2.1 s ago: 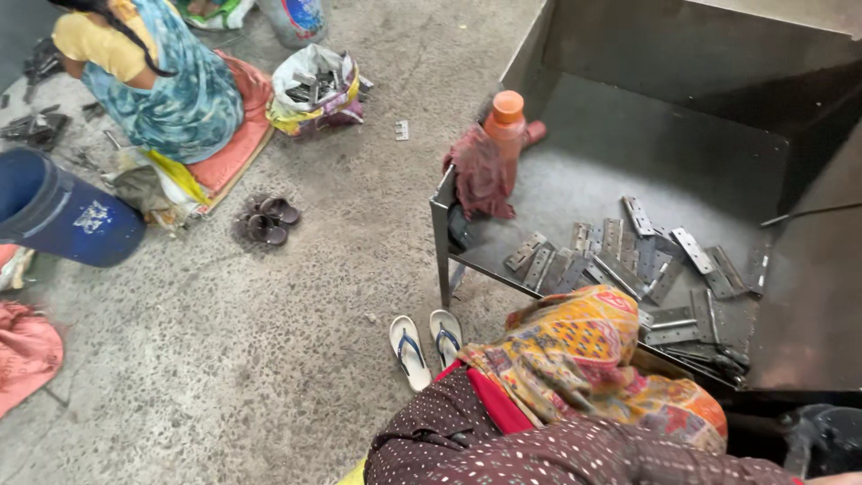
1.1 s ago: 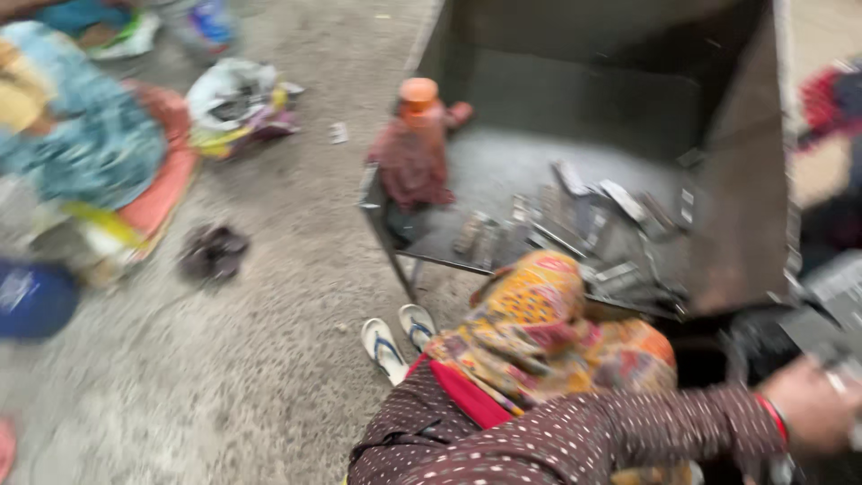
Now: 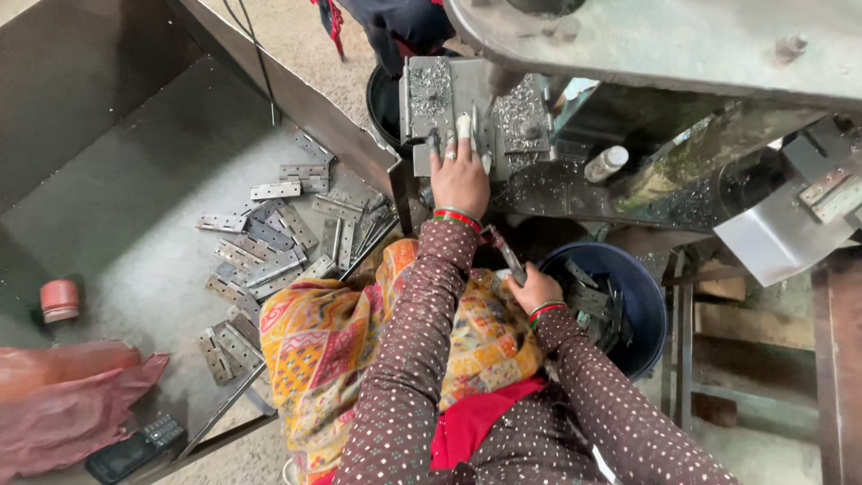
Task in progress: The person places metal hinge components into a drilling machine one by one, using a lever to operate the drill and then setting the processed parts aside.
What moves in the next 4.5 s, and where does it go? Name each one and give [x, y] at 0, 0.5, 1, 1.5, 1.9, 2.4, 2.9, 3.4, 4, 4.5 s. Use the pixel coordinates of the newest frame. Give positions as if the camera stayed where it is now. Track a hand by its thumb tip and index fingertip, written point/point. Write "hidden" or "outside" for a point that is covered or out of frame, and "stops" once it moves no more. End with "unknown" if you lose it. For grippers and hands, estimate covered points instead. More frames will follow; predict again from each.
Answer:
cloth-wrapped metal drill lever: [512, 261] [508, 268] [512, 265] [505, 266] [519, 272] [527, 272] [521, 278] [522, 271] [517, 260] [513, 261]
steel butt hinge: [474, 132] [472, 126] [476, 107] [468, 104] [477, 119] [477, 119] [477, 119] [477, 119] [477, 119] [469, 87]
steel butt hinge: [275, 278] [275, 278] [275, 278] [275, 278] [275, 278] [292, 276] [285, 283] [266, 220] [482, 178] [471, 138]
left hand: [477, 167]/[471, 159] [473, 161]/[470, 157] [474, 151]/[471, 148] [470, 149]/[467, 152] [394, 194]/[399, 178] [269, 285]/[275, 267] [261, 288]/[266, 283] [253, 243]/[256, 220] [485, 210]/[476, 195] [473, 171]/[468, 158]
right hand: [508, 277]/[526, 275] [504, 286]/[524, 275] [508, 281]/[524, 280] [501, 284]/[519, 282] [511, 296]/[529, 296] [520, 294]/[537, 296] [516, 298]/[534, 294] [518, 292]/[534, 288] [513, 281]/[532, 277] [510, 285]/[529, 283]

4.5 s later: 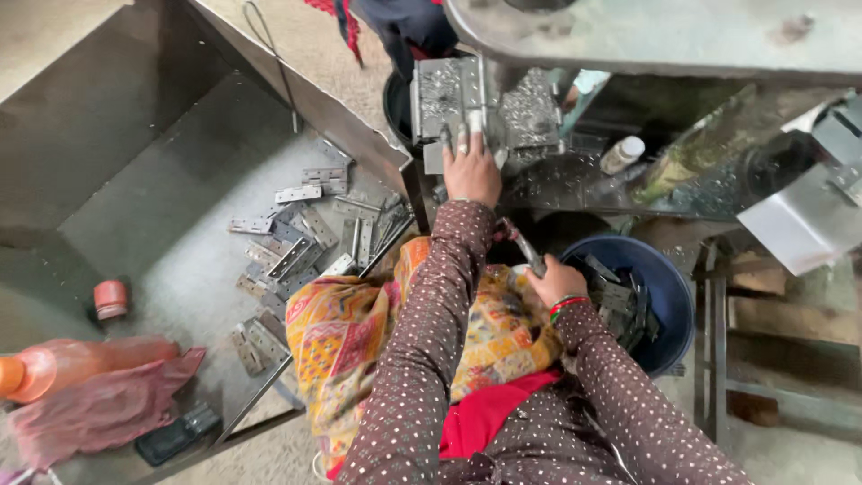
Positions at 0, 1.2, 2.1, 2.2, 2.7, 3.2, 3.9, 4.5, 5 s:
steel butt hinge: [485, 132] [484, 116] [486, 98] [483, 101] [496, 180] [467, 147] [483, 135] [487, 126] [483, 114]
left hand: [487, 164]/[481, 151] [482, 159]/[480, 159] [482, 142]/[482, 144] [481, 143]/[481, 146] [487, 198]/[485, 180] [482, 168]/[478, 144] [489, 169]/[483, 158] [486, 160]/[485, 153] [483, 149]/[481, 146]

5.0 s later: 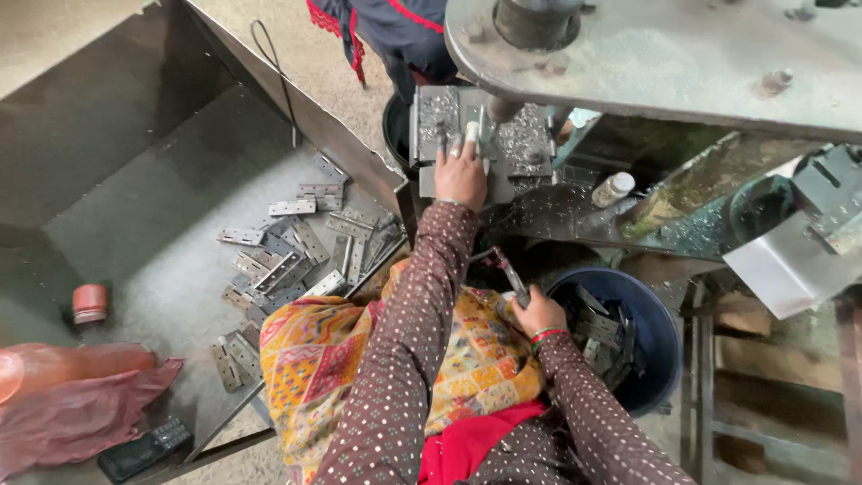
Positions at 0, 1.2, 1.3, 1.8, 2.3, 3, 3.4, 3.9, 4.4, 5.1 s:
cloth-wrapped metal drill lever: [515, 280] hidden hidden hidden [565, 268] [565, 268] [565, 268] hidden hidden hidden
steel butt hinge: [481, 129] hidden hidden hidden [498, 122] [498, 122] [498, 122] hidden hidden hidden
left hand: [480, 164]/[479, 161] [352, 343]/[332, 330] [340, 358]/[318, 345] [254, 387]/[241, 369] [221, 331]/[218, 299] [314, 293]/[284, 272] [352, 277]/[325, 257] [358, 284]/[335, 269] [370, 289]/[354, 274] [383, 290]/[375, 279]
right hand: [514, 296]/[530, 293] [429, 328]/[432, 300] [425, 340]/[422, 312] [402, 410]/[383, 398] [305, 271]/[295, 280] [395, 199]/[378, 213] [360, 242]/[346, 253] [160, 412]/[138, 419] [196, 405]/[193, 393] [192, 406]/[188, 401]

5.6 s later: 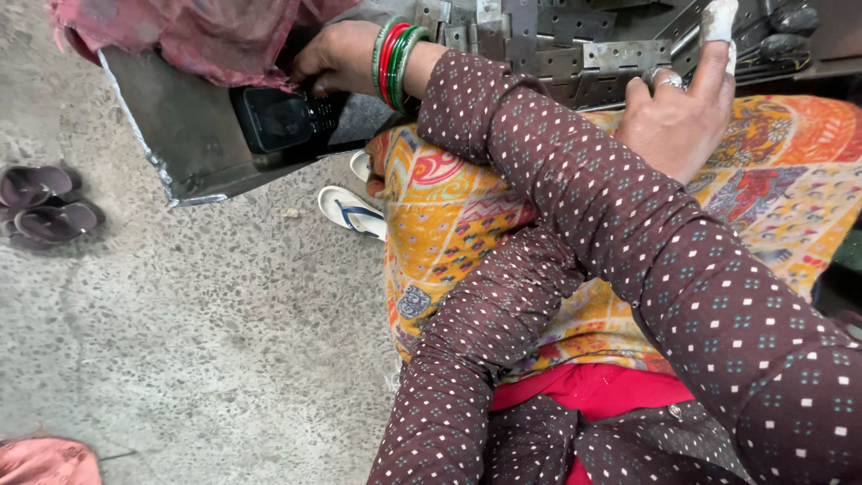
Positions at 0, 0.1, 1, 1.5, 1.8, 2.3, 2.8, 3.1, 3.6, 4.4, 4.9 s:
left hand: [697, 101]/[702, 79] [698, 100]/[702, 79] [698, 100]/[708, 74] [703, 98]/[710, 75] [704, 98]/[712, 75] [708, 100]/[711, 76] [705, 102]/[712, 76] [707, 98]/[711, 76] [708, 98]/[712, 74] [700, 90]/[703, 65] [684, 51]/outside
right hand: [320, 97]/[294, 82] [320, 95]/[294, 81] [314, 86]/[290, 70] [313, 82]/[287, 66] [315, 80]/[290, 64] [314, 85]/[288, 68] [312, 81]/[289, 65] [315, 81]/[288, 66] [312, 85]/[287, 68] [318, 85]/[284, 61] [573, 151]/[542, 115]

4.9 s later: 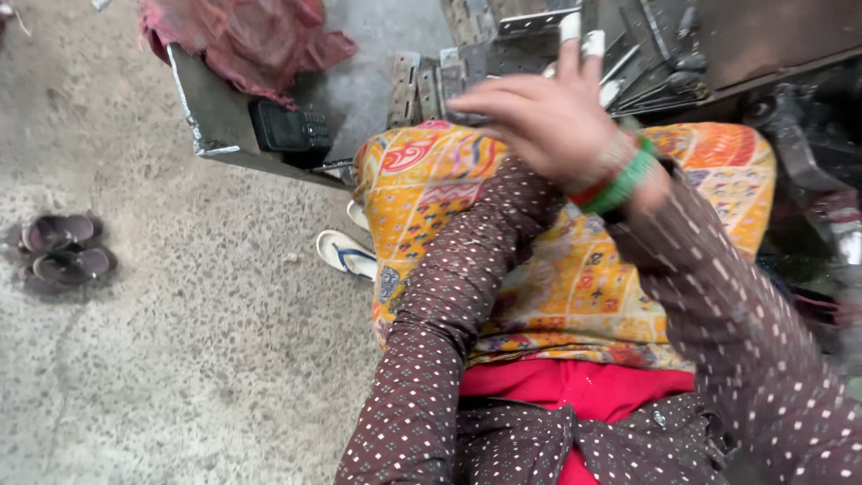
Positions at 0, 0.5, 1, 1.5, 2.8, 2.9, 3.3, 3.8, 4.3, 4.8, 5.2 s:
steel butt hinge: [536, 23] [536, 23] [536, 23] [536, 23] [536, 23] [536, 23] [536, 23] [536, 23] [532, 35] outside outside
left hand: [598, 85]/[601, 44] [562, 100]/[560, 56] [489, 107]/[496, 93] [440, 129]/[452, 123] [445, 142]/[448, 126] [446, 141]/[448, 125] [453, 137]/[441, 112] [475, 106]/[444, 66] [472, 40]/[490, 24] [517, 19]/outside outside
right hand: [494, 132]/[466, 103] [569, 265]/[564, 247] [547, 247]/[545, 240] [514, 260]/[512, 251] [507, 255]/[505, 249] [508, 250]/[504, 246] [506, 232]/[502, 226] [502, 225]/[495, 219] [507, 214]/[500, 207] [507, 208]/[499, 205] [512, 226]/[504, 219]

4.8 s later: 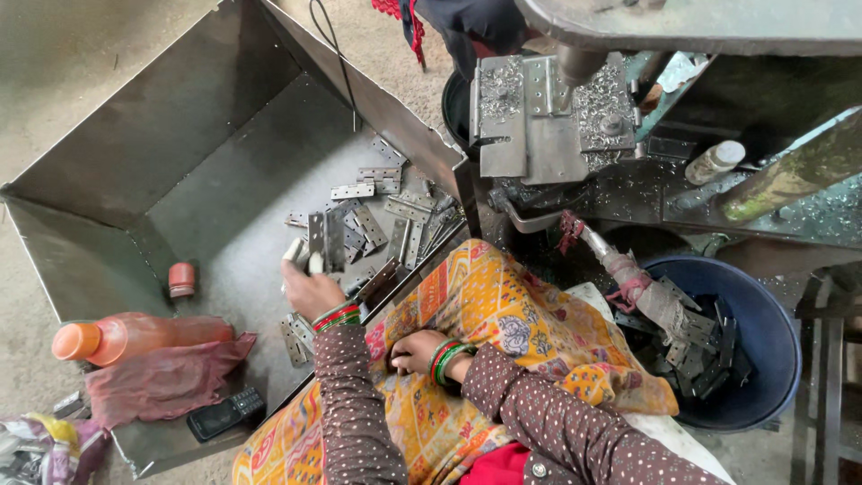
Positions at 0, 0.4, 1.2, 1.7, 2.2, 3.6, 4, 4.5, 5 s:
cloth-wrapped metal drill lever: [599, 248] [599, 248] [599, 248] [581, 223] [575, 247] [575, 247] [578, 233] stops
steel butt hinge: [548, 86] [548, 86] [548, 86] [548, 86] [527, 49] hidden hidden hidden hidden
steel butt hinge: [326, 241] [437, 166] [544, 133] [531, 108] [527, 104] [529, 66] [537, 122] [536, 108] [534, 134]
left hand: [313, 266]/[297, 253] [413, 185]/[389, 160] [519, 172]/[506, 139] [538, 144]/[530, 141] [525, 144]/[523, 136] [523, 107]/[523, 112] [541, 162]/[530, 149] [545, 123]/[538, 122] [537, 174]/[533, 166]
right hand: [395, 363]/[395, 362] [410, 372]/[407, 368] [461, 365]/[453, 356] [577, 241]/[600, 217] [573, 269]/[598, 253] [572, 272]/[595, 259] [572, 261]/[602, 250] stops

